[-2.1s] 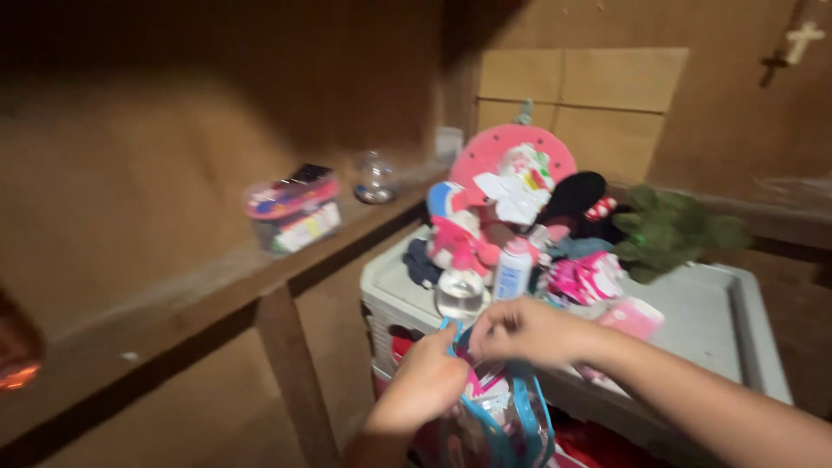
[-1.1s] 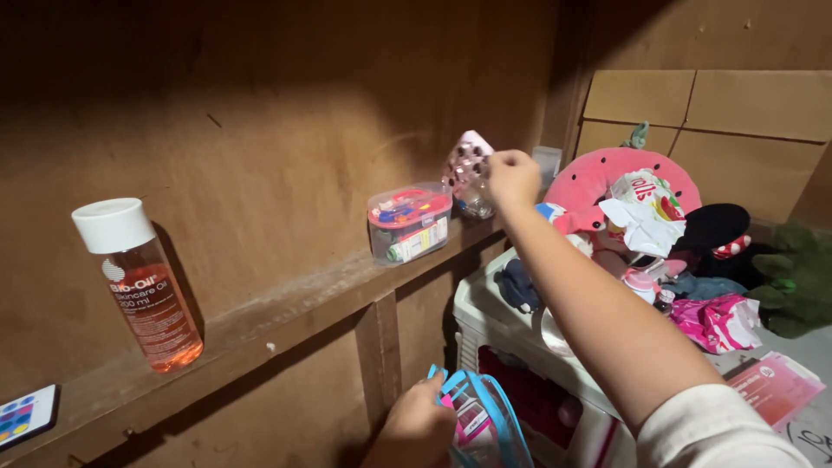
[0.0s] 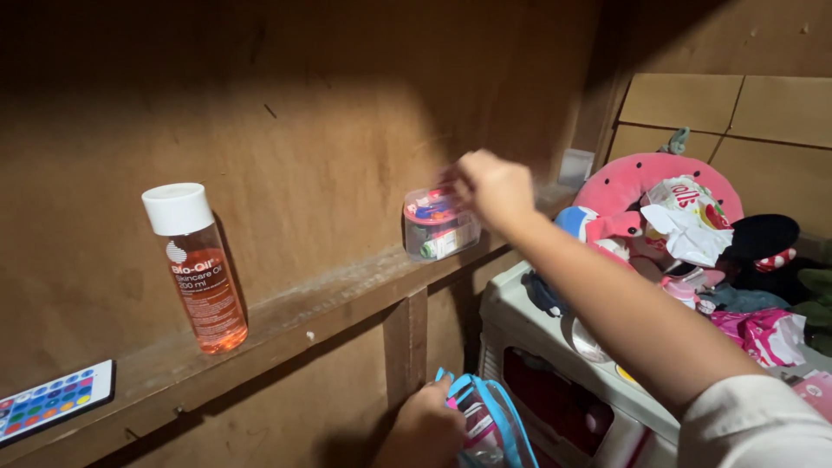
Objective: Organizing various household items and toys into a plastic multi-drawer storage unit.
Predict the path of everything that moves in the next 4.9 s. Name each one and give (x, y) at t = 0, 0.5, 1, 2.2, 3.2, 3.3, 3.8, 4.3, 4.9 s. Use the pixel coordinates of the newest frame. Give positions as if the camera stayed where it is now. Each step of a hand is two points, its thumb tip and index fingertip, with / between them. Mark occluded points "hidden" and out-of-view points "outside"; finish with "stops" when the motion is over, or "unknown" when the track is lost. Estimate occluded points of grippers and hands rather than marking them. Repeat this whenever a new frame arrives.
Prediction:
clear pouch with blue trim: (486, 424) (489, 424) (479, 428) outside outside outside outside outside outside
small pink box: (814, 391) (814, 391) (814, 391) (801, 416) outside outside stops
flat white sachet: hidden hidden hidden hidden (784, 405) (784, 405) outside outside outside
left hand: (448, 409)/(449, 383) (452, 413)/(453, 375) (441, 412)/(446, 380) (600, 455)/(608, 407) outside/(621, 422) outside/(627, 423) (660, 462)/(656, 408) outside/(669, 416) outside/(686, 432)
right hand: (468, 171)/(470, 165) (505, 163)/(501, 178) (496, 224)/(507, 221) (795, 467)/(750, 386) outside outside (794, 400)/(817, 408) (797, 411)/(811, 406) outside

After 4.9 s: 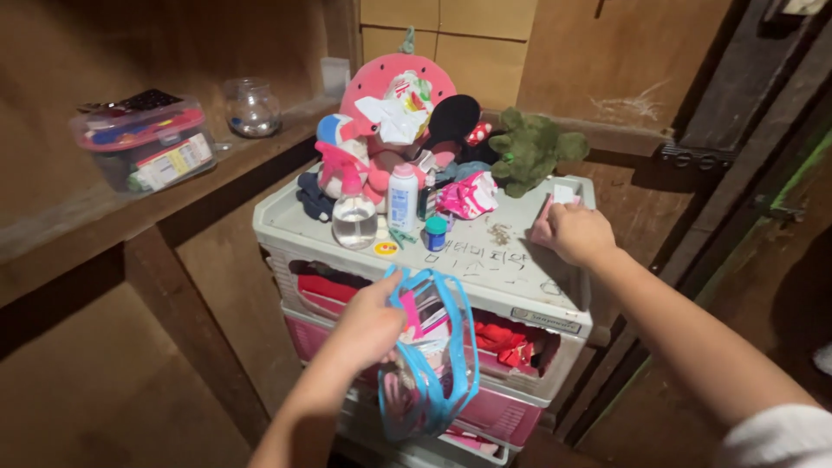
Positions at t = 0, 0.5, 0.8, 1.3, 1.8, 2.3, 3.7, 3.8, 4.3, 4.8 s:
clear pouch with blue trim: (430, 352) (453, 393) (458, 405) (388, 355) (337, 348) (332, 346) (402, 407) (393, 381) (559, 311) (624, 323)
flat white sachet: (564, 195) (560, 227) stops
small drawer with broken front: (504, 354) (504, 354) (504, 354) (504, 354) (504, 354) (504, 354) (504, 354) (504, 354) (464, 346) (480, 352)
left hand: (399, 318)/(403, 272) (423, 372)/(434, 301) (382, 356)/(378, 306) (345, 366)/(377, 359) (314, 351)/(343, 337) (316, 353)/(339, 340) (363, 403)/(394, 400) (365, 384)/(395, 374) (475, 369)/(475, 354) (470, 401)/(471, 355)
right hand: (548, 231)/(554, 225) (450, 315)/(443, 314) (443, 312)/(431, 311) (424, 282)/(423, 272) (376, 377)/(383, 352) (380, 361)/(396, 348) (442, 323)/(439, 325) (441, 314)/(434, 326) (575, 315)/(584, 296) (654, 331)/(659, 308)

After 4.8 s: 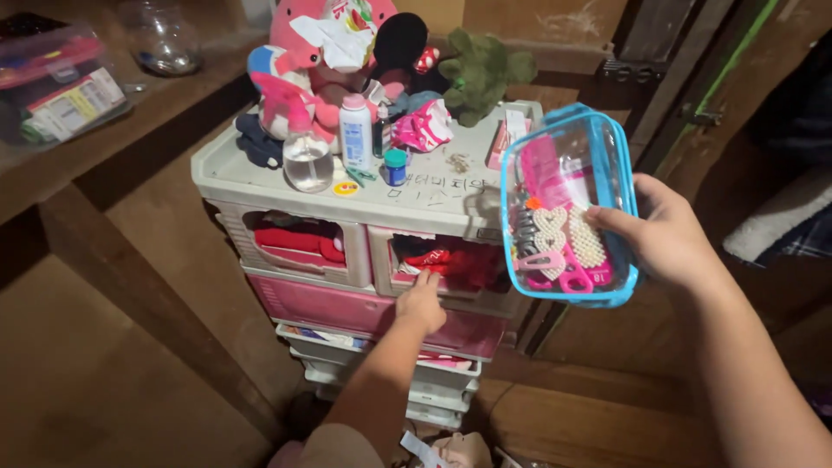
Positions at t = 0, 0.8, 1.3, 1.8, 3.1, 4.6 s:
clear pouch with blue trim: (568, 208) (431, 231) (439, 250) (442, 252) hidden hidden
small drawer with broken front: (442, 268) (447, 313) (443, 322) (447, 320) (449, 269) (497, 251)
wide gray drawer of white, pink and red clothes: (370, 360) (370, 360) (370, 360) (370, 360) (370, 360) (389, 360)
left hand: (437, 314)/(435, 274) (427, 362)/(426, 325) (428, 367)/(423, 330) (435, 352)/(425, 327) (445, 298)/(438, 274) (365, 397)/(361, 375)
right hand: (594, 211)/(598, 192) (474, 242)/(464, 226) (439, 290)/(433, 241) (463, 274)/(464, 252) (496, 256)/(509, 221) (421, 368)/(416, 375)

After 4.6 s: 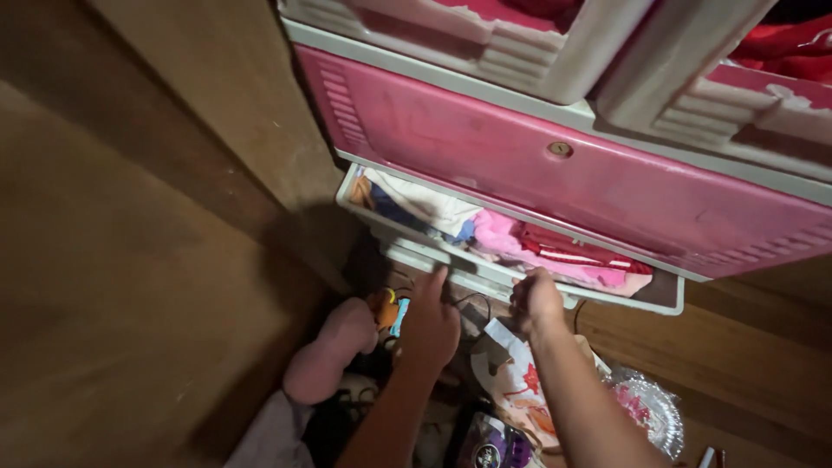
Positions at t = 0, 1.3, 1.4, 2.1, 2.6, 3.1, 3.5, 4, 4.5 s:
wide gray drawer of white, pink and red clothes: (501, 254) (483, 233) (485, 222) (500, 215) (489, 183) stops
wide gray drawer of blue and purple clothes: (603, 358) (603, 358) (603, 358) (603, 358) (454, 186) (447, 200) (437, 219) (424, 216) (436, 212)
left hand: (447, 305)/(442, 269) (377, 200)/(383, 196) (376, 193)/(382, 186) (388, 204)/(388, 200) (394, 239)/(392, 232) (408, 240)/(405, 234) (426, 270)/(421, 243) (427, 280)/(422, 252) (431, 286)/(425, 249)
right hand: (530, 270)/(521, 280) (596, 283)/(593, 264) (596, 283)/(597, 258) (548, 262)/(540, 256) (525, 237)/(524, 236) (517, 260)/(509, 258) (504, 287)/(498, 285) stops

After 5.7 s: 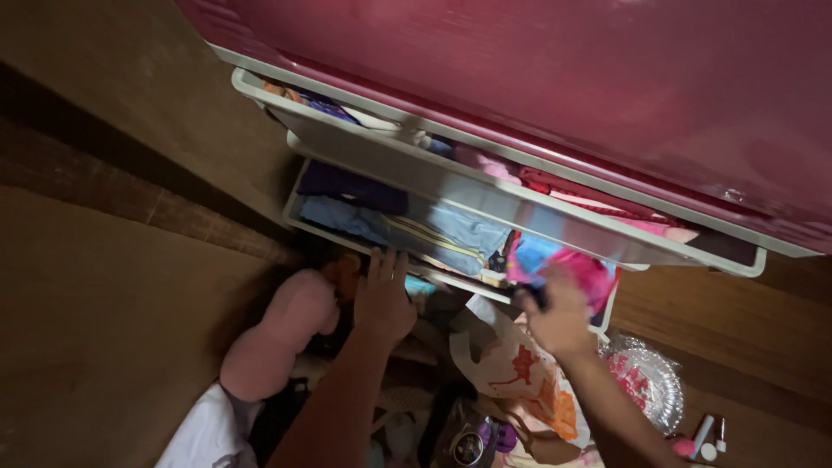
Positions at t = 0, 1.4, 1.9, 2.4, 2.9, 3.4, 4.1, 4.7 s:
wide gray drawer of blue and purple clothes: (449, 254) (441, 225) (454, 215) (460, 215) (453, 217) (453, 217) hidden hidden
wide pink drawer: (533, 85) (533, 85) (533, 85) (533, 85) (533, 85) (484, 183) (481, 356) (551, 368)
pink and blue garment: (562, 270) (551, 248) (551, 248) hidden hidden hidden hidden hidden
folded blue jeans: hidden hidden hidden hidden hidden hidden (299, 151) (353, 149)
left hand: (418, 294)/(400, 251) (386, 197)/(394, 194) (368, 176)/(382, 177) (351, 147)/(356, 145) (414, 213)/(427, 204) (443, 215)/(439, 216) (377, 372)/(380, 349) (438, 261)/(401, 275)
right hand: (532, 291)/(553, 267) (545, 260)/(532, 260) (561, 251)/(549, 253) (567, 250)/(566, 237) (530, 273)/(511, 270) (546, 262)/(540, 245) outside (484, 97)/(483, 145)

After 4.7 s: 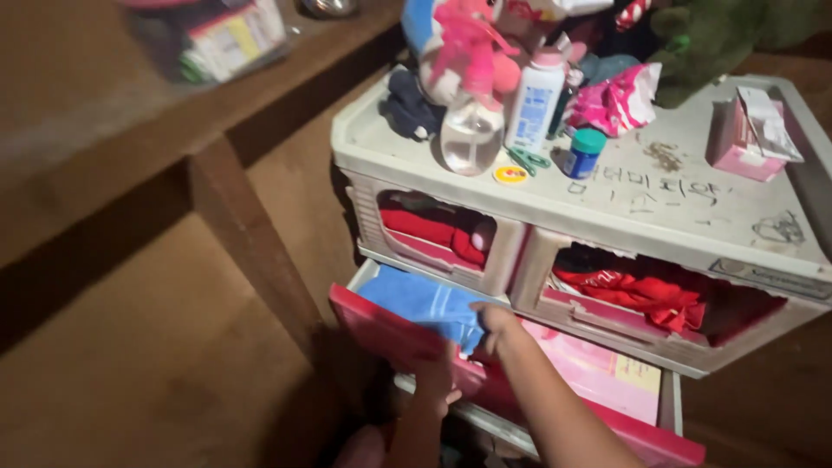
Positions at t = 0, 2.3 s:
wide pink drawer: (487, 383) (493, 365)
left hand: (450, 343)/(441, 351) (440, 406)/(420, 407)
right hand: (464, 299)/(465, 311) (394, 339)/(402, 347)

